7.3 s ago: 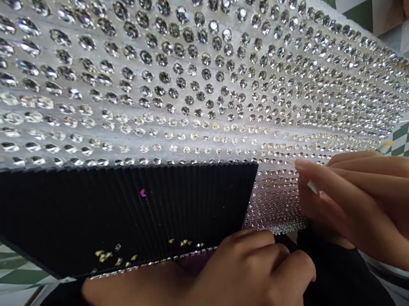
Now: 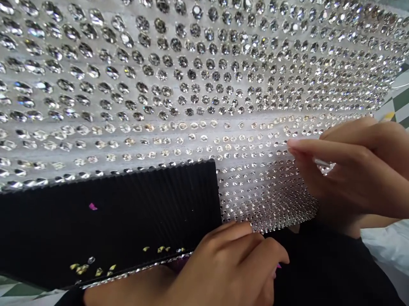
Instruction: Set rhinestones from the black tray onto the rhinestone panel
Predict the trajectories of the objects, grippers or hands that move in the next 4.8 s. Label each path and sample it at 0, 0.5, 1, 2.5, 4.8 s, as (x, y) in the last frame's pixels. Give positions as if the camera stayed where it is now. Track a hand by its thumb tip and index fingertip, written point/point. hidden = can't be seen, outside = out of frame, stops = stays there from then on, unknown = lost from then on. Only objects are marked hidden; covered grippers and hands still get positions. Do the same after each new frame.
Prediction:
small translucent white strip: hidden (313, 164) (338, 170) hidden (346, 161)
left hand: (257, 255)/(282, 265) (257, 258)/(284, 266) (265, 252)/(284, 258) unknown

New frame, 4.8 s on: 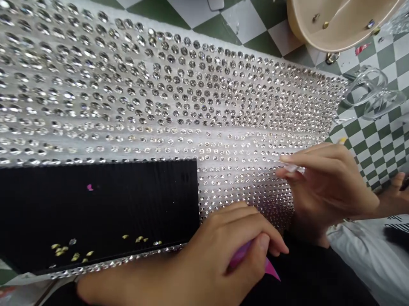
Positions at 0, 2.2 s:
small translucent white strip: (291, 168) (280, 154)
left hand: (270, 237)/(285, 258) (257, 235)/(277, 251)
right hand: (283, 161)/(283, 160) (282, 143)/(270, 150)

